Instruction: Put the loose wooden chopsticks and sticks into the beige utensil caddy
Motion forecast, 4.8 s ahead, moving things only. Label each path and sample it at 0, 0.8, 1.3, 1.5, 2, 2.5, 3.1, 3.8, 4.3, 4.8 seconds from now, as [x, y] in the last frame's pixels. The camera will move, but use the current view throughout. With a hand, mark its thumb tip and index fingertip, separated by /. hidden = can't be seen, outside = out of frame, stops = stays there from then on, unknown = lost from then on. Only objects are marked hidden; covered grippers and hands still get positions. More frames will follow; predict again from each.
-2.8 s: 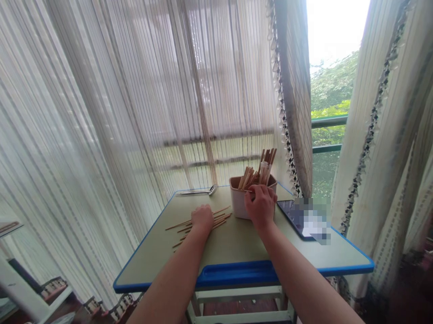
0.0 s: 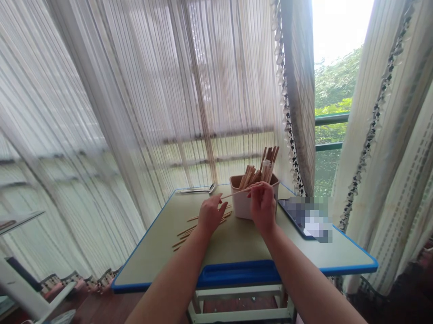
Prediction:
thin wooden stick: [242, 191] [252, 185] [248, 183] [245, 184] hidden hidden hidden hidden hidden hidden
thin wooden stick: hidden hidden hidden hidden hidden hidden hidden [218, 199] [211, 195] [227, 199]
left hand: [225, 202]/[224, 196] [220, 206]/[217, 200] [221, 207]/[217, 203] [221, 207]/[217, 204] [222, 211]/[216, 211] [216, 210]/[212, 212] [215, 211]/[216, 210] [217, 202]/[219, 201] [210, 198]/[212, 196] [222, 202]/[225, 199]
right hand: [254, 189]/[256, 187] [257, 188]/[266, 177] [250, 190]/[247, 176] [247, 191]/[244, 177] [244, 194]/[240, 190] [249, 192]/[247, 190] [250, 192]/[247, 190] [250, 191]/[246, 190] [248, 193]/[244, 191] [241, 195]/[237, 186]

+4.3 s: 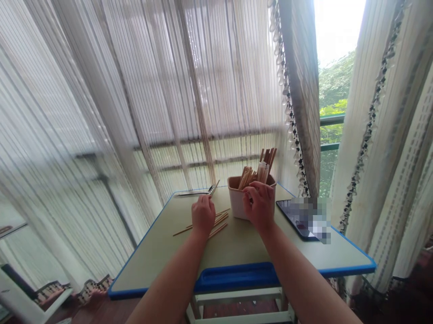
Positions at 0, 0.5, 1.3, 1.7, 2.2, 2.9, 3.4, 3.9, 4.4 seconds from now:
thin wooden stick: [210, 196] [227, 200] [255, 183] [254, 188] [249, 181] hidden hidden hidden hidden
thin wooden stick: [193, 227] [193, 227] [193, 227] [193, 227] [193, 227] [197, 229] [200, 227] [205, 218] [212, 215]
left hand: [210, 200]/[211, 197] [222, 203]/[224, 201] [218, 203]/[216, 191] [219, 203]/[216, 193] [218, 213]/[215, 215] [218, 214]/[216, 216] [219, 209]/[217, 211] [221, 203]/[222, 205] [228, 206]/[230, 205]
right hand: [248, 194]/[244, 192] [241, 196]/[237, 187] [275, 189]/[274, 184] [260, 188]/[260, 184] [245, 191]/[255, 172] [249, 190]/[254, 178] [249, 192]/[248, 188] [248, 193]/[247, 187] [242, 197]/[236, 192]

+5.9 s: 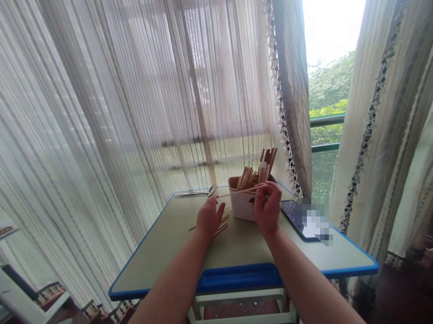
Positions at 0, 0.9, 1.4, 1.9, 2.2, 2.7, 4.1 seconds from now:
thin wooden stick: [242, 191] [256, 180] [254, 180] [247, 183] [241, 179] stops
thin wooden stick: hidden hidden hidden hidden hidden [210, 219] [221, 208]
left hand: [222, 203]/[220, 199] [221, 206]/[219, 211] [220, 207]/[219, 213] [221, 208]/[219, 213] [220, 210]/[216, 210] [220, 212]/[216, 212] [219, 210]/[222, 209]
right hand: [259, 190]/[265, 182] [275, 187]/[282, 180] [272, 188]/[274, 183] [251, 189]/[253, 175] [243, 192]/[245, 176] [245, 194]/[244, 176] [250, 192]/[251, 183]

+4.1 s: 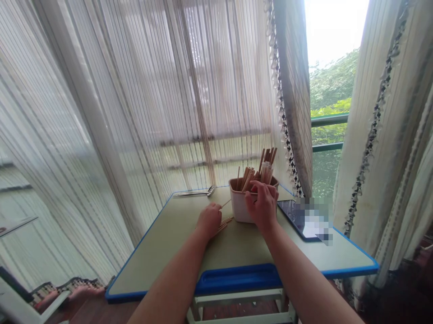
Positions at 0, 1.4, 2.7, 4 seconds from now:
thin wooden stick: [221, 208] [219, 205] [212, 191] [239, 193]
left hand: [218, 209]/[221, 209] [216, 210]/[223, 204] [206, 201]/[209, 195] [216, 203]/[219, 202]

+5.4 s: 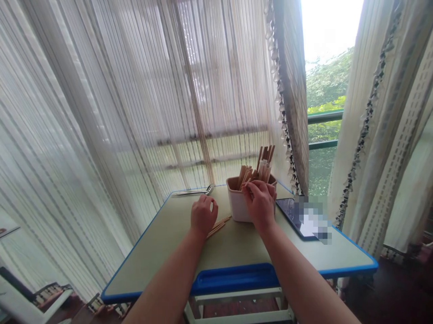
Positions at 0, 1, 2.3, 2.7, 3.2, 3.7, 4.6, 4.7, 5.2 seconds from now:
thin wooden stick: hidden hidden [219, 221] [219, 222] [200, 215] [217, 203] [235, 192] [235, 191] [243, 185]
left hand: [214, 202]/[214, 203] [214, 202]/[215, 206] [217, 215]/[216, 218] [218, 217]/[216, 219] [216, 204]/[220, 202] [220, 204]/[224, 195] [217, 201]/[219, 199] [217, 201]/[219, 200] [217, 202]/[219, 202]
right hand: [244, 187]/[244, 186] [246, 190]/[245, 189] [250, 189]/[248, 188] [251, 188]/[249, 188] [249, 189]/[246, 188] [235, 198]/[233, 192] [254, 189]/[251, 185] [251, 188]/[251, 183] [261, 185]/[265, 177]

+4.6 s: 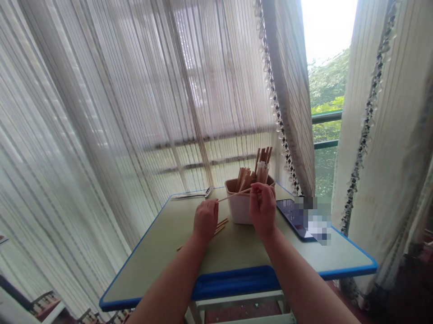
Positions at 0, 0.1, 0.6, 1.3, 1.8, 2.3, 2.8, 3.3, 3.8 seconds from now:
thin wooden stick: [235, 194] [234, 194] [242, 187] [243, 184] [242, 181] hidden hidden hidden hidden
thin wooden stick: hidden hidden hidden hidden hidden [223, 219] [223, 219] [222, 219] [221, 207]
left hand: [217, 204]/[218, 201] [216, 204]/[218, 203] [216, 204]/[218, 205] [220, 211]/[219, 206] [222, 219]/[220, 222] [221, 219]/[219, 221] [221, 219]/[219, 222] [219, 221]/[218, 223] [221, 208]/[224, 209]
right hand: [253, 191]/[251, 187] [250, 189]/[250, 185] [260, 187]/[264, 179] [248, 189]/[247, 174] [242, 194]/[245, 175] [242, 196]/[241, 190] [251, 190]/[252, 189] [264, 192]/[266, 183] [248, 199]/[245, 196]

